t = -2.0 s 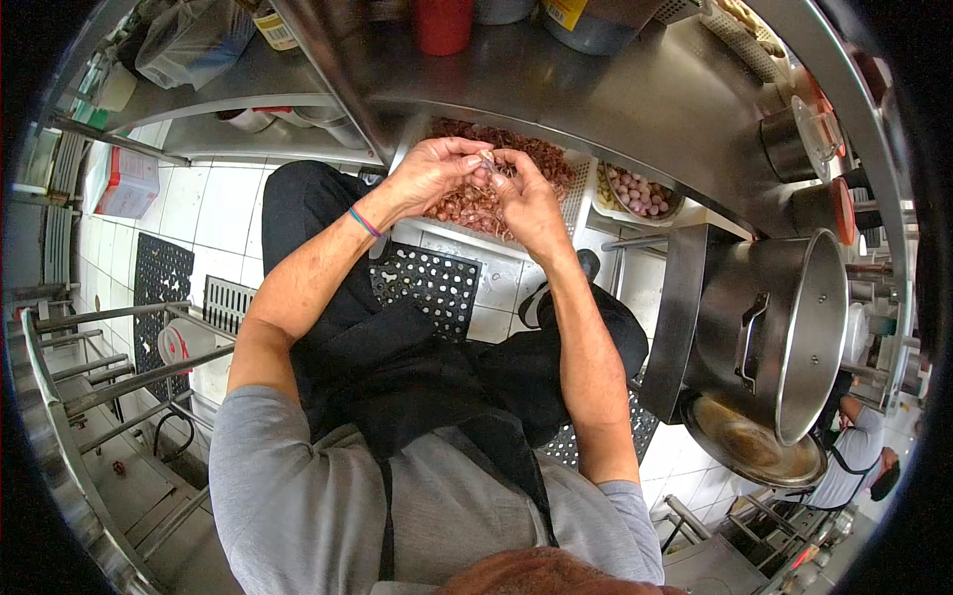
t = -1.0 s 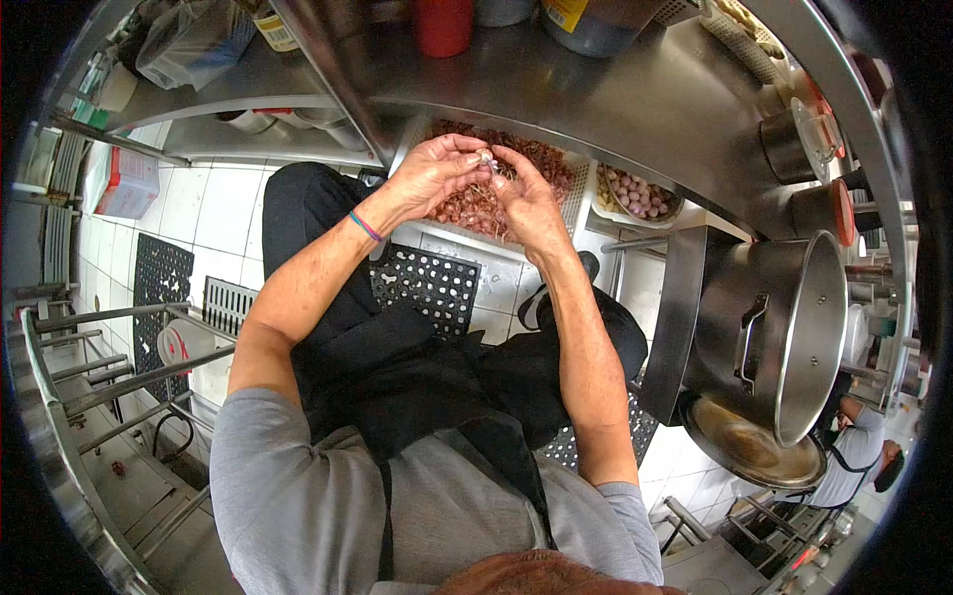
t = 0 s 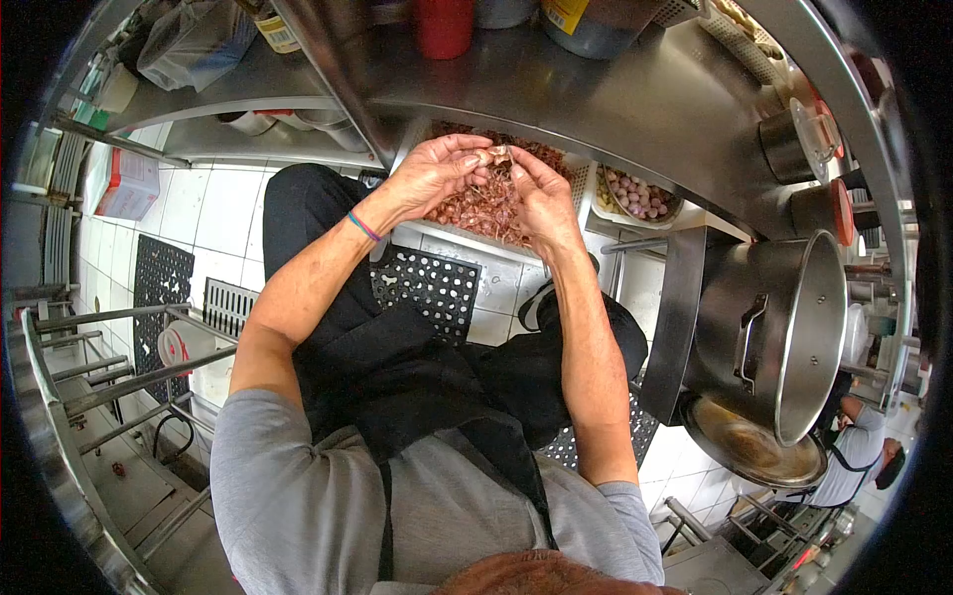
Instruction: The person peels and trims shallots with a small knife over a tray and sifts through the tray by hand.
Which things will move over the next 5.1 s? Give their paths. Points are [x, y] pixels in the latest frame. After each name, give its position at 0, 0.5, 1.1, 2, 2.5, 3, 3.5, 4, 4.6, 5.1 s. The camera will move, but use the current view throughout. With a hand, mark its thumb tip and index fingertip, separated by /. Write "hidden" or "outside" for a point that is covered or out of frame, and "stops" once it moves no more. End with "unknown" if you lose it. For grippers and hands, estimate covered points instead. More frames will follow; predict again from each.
small metal knife: [511, 168] [494, 173] [497, 173] [492, 167] [494, 170] [493, 169] [491, 171] stops
small pale purple shallot: [485, 156] [480, 161] [485, 170] [477, 157] [482, 161] [480, 160] [479, 158] [483, 163] [484, 170] [480, 175]
left hand: [474, 157]/[489, 146] [479, 167]/[485, 155] [487, 177]/[493, 168] [467, 153]/[476, 151] [471, 157]/[480, 157] [470, 158]/[481, 155] [472, 158]/[484, 151] [474, 161]/[488, 153] [484, 172]/[492, 163] [483, 176]/[492, 165]
right hand: [512, 171]/[510, 151] [492, 182]/[495, 157] [493, 179]/[496, 159] [487, 177]/[490, 149] [494, 173]/[492, 153] [494, 173]/[489, 155] [489, 181]/[494, 152] [500, 178]/[492, 164] [495, 179]/[493, 164] [491, 180]/[491, 170]

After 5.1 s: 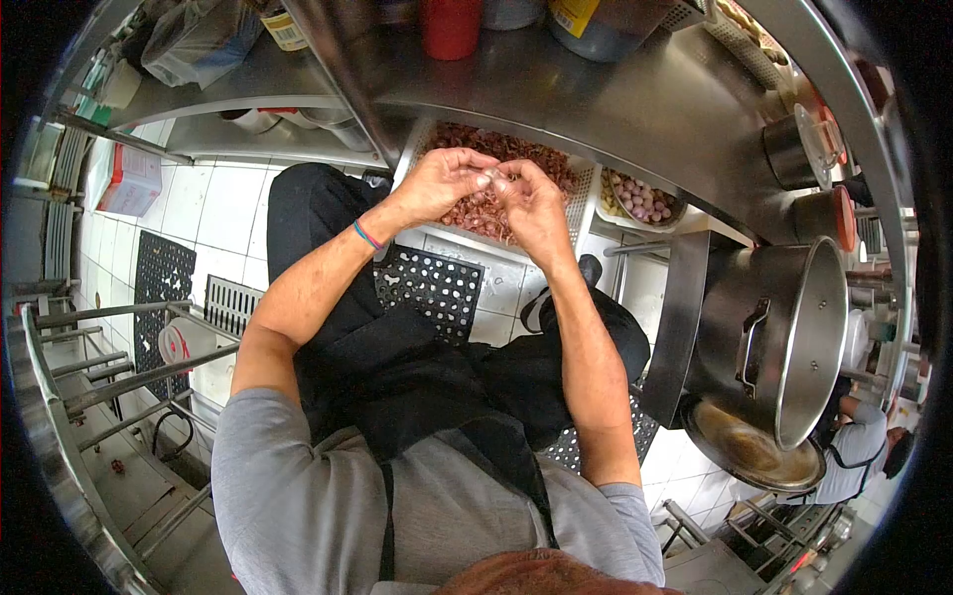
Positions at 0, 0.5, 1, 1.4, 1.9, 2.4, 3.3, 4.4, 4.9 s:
left hand: [490, 178]/[498, 167] [487, 169]/[502, 162] [482, 161]/[494, 159] stops

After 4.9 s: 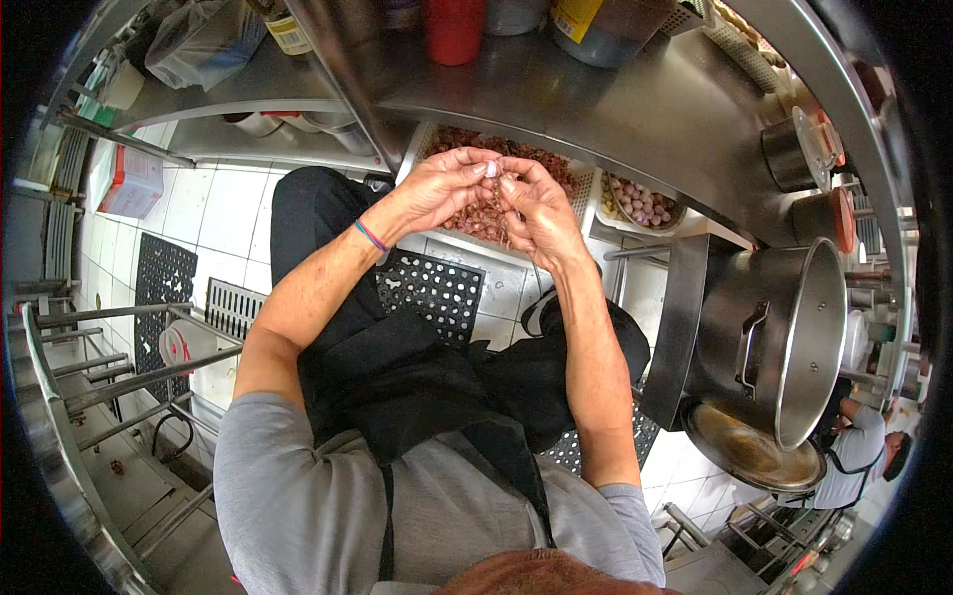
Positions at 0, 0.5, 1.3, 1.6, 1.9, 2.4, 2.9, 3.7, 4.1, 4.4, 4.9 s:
small metal knife: [505, 178] [504, 181] [510, 200] [506, 199] [510, 208] [519, 212] [526, 199] [521, 195] [519, 193] [536, 258] [569, 253]
small pale purple shallot: [491, 170] [491, 169] [487, 166] [489, 168] [489, 169] [490, 170] [486, 163] [487, 164] [507, 180] [522, 183] hidden
left hand: [480, 164]/[495, 158] [479, 165]/[490, 159] [477, 162]/[491, 153] [481, 167]/[493, 154] [481, 169]/[495, 156] [482, 170]/[498, 158] [478, 160]/[493, 153] [480, 161]/[487, 155] [498, 172]/[507, 174] [505, 173]/[507, 178] [472, 182]/[477, 165]
right hand: [507, 180]/[501, 167] [506, 179]/[500, 167] [506, 180]/[499, 166] [501, 188]/[496, 169] [505, 187]/[499, 171] [512, 180]/[503, 172] [524, 173]/[514, 163] [533, 207]/[546, 169] [505, 197]/[514, 177] [521, 185]/[514, 184] [596, 198]/[595, 206]

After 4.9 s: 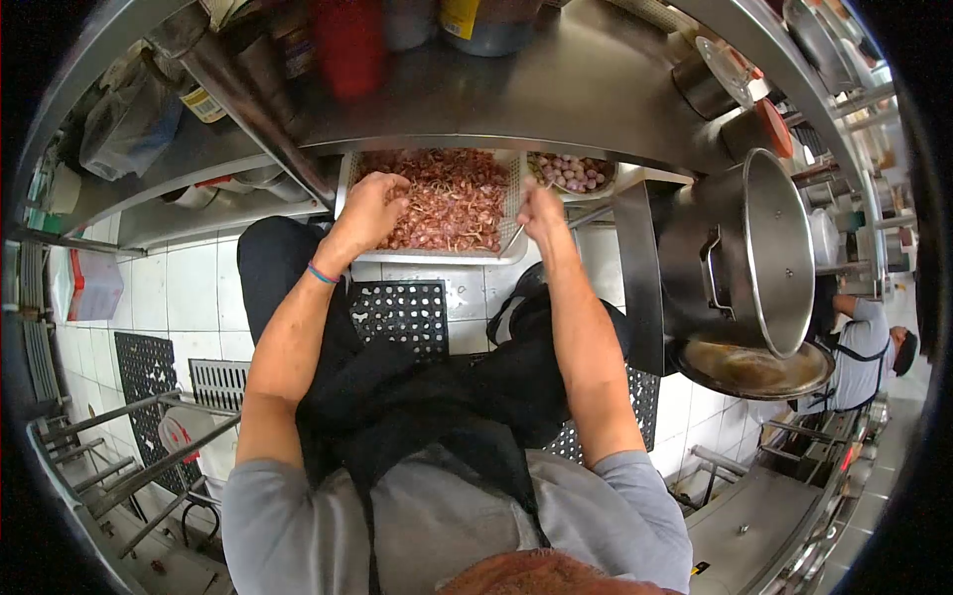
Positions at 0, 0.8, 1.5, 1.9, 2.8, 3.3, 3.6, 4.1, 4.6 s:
small metal knife: [514, 238] [513, 209] [513, 178] [513, 181] [485, 188] [457, 190] [448, 205] [434, 191] [436, 190]
left hand: [401, 197]/[402, 180] [576, 483]/[539, 466] [634, 575]/[598, 564] [644, 570]/[617, 558] [391, 224]/[377, 218] [424, 200]/[435, 203] [424, 197]/[431, 196] [428, 191]/[430, 180] [427, 191]/[433, 179]
right hand: [525, 179]/[525, 187] [473, 204]/[480, 180] [501, 190]/[513, 167] [503, 196]/[511, 175] [496, 206]/[500, 190] [466, 203]/[465, 203] [451, 213]/[448, 202] [427, 199]/[435, 191] [437, 200]/[436, 189]

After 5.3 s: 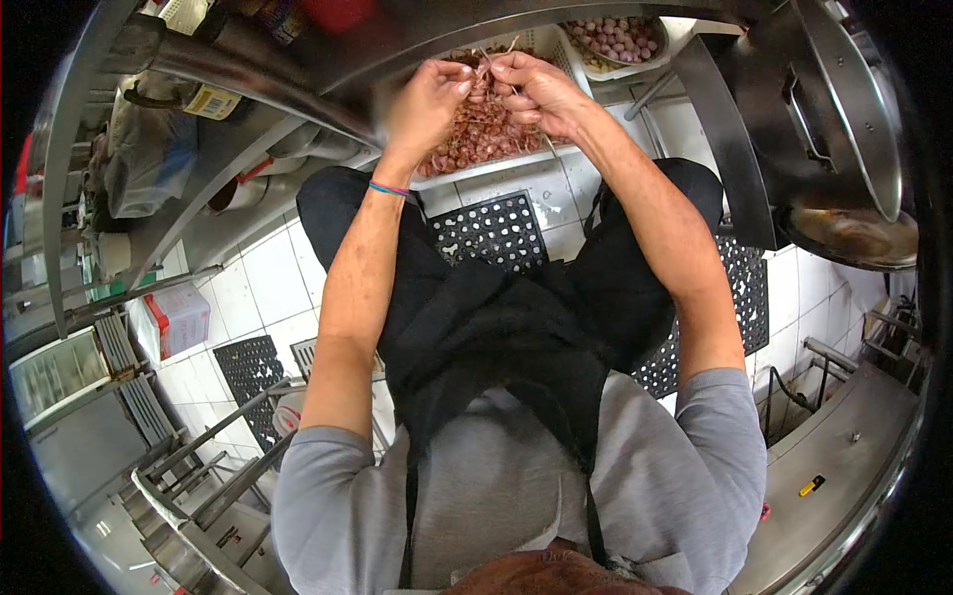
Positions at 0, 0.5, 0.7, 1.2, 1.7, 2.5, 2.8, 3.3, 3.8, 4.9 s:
small metal knife: [490, 68] [498, 79] [485, 77] [475, 81] [471, 78] [478, 70] [482, 63] [485, 78] [475, 73] [490, 71]
right hand: [497, 67]/[492, 69] [503, 81]/[509, 76] [491, 88]/[489, 76] [480, 88]/[478, 69] [476, 83]/[470, 67] [477, 77]/[474, 71] [493, 67]/[488, 66] [492, 80]/[482, 81] [481, 80]/[485, 66] [502, 79]/[499, 66]

